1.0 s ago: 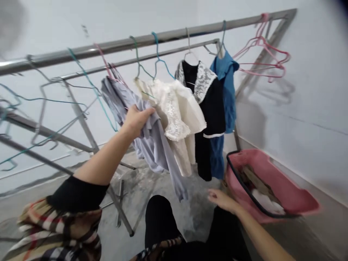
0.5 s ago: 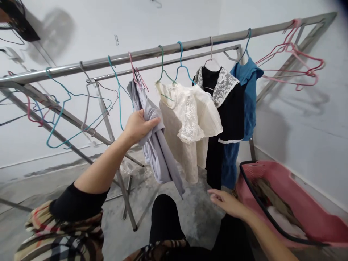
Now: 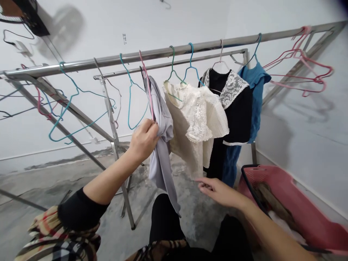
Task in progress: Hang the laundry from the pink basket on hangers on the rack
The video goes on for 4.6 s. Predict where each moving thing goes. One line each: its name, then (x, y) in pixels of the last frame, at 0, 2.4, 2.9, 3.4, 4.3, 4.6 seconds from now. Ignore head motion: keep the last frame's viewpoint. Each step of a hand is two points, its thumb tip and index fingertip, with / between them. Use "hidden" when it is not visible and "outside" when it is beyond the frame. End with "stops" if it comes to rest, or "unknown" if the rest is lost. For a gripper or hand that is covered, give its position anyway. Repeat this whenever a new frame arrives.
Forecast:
lavender shirt: (162, 141) (279, 206) stops
cream lace blouse: (188, 130) (188, 130) (188, 130) (182, 129) (172, 127) (171, 127)
left hand: (156, 133)/(155, 135) (180, 128)/(180, 122) (183, 96)/(175, 87) unknown
right hand: (200, 188)/(193, 181) (216, 233)/(211, 230) stops

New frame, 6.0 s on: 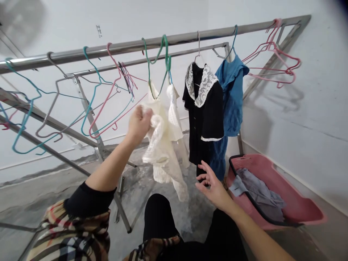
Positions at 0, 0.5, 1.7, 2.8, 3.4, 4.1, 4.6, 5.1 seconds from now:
cream lace blouse: (160, 145) (168, 134) (174, 153) (188, 170) (232, 155) (316, 126) (264, 188) (264, 188)
white short-sleeved top: (175, 120) (175, 120) (175, 120) (175, 120) (175, 120) (176, 118) (177, 117) (164, 124)
green hanger: (159, 62) (137, 44) (146, 51) (97, 45) (147, 82) stops
left hand: (152, 111)/(151, 112) (173, 140)/(171, 139) (169, 102)/(161, 97) (121, 72)/(126, 79) (175, 96)/(174, 99) unknown
right hand: (197, 183)/(202, 162) (192, 182)/(196, 161) (178, 156)/(172, 153) (194, 150)/(188, 147) unknown

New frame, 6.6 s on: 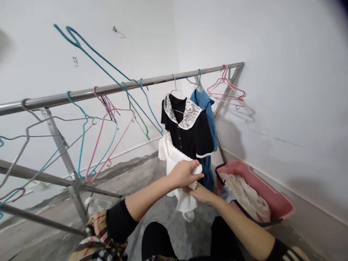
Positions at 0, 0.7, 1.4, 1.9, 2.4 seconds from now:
white short-sleeved top: (181, 170) (268, 180) (267, 192) stops
black lace-collared garment: (190, 134) (193, 146) (193, 146) (185, 147) (187, 145)
left hand: (205, 176)/(199, 173) (208, 112)/(184, 102) (201, 113)/(195, 112) (188, 122)/(189, 120) (182, 127)/(185, 128)
right hand: (181, 193)/(178, 171) (275, 149)/(271, 143) unknown

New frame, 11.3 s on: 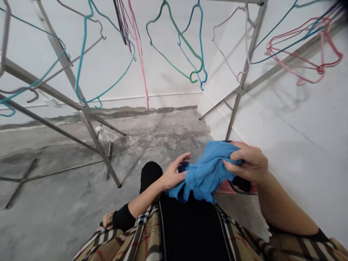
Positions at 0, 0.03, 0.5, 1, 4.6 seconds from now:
blue ruffled dress: (208, 173) (207, 174) (192, 180) (102, 233) (128, 199)
turquoise hanger: hidden hidden hidden outside (149, 168)
left hand: (192, 174)/(190, 154) (192, 177)/(190, 155) (160, 170)/(163, 164) (74, 200)/(85, 202) (117, 176)/(115, 180)
right hand: (221, 159)/(232, 165) (221, 160)/(232, 166) (208, 175)/(219, 180) (153, 207)/(149, 206) (150, 165)/(153, 162)

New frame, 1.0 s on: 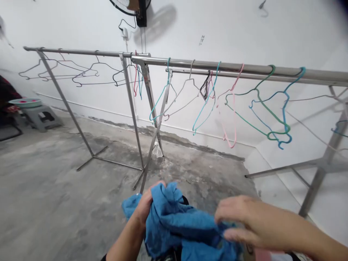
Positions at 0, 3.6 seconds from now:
blue ruffled dress: (177, 225) (183, 214)
turquoise hanger: (160, 103) (209, 195)
left hand: (165, 184)/(165, 192) (181, 186)/(176, 189)
right hand: (226, 233)/(221, 229) (213, 192)/(212, 192)

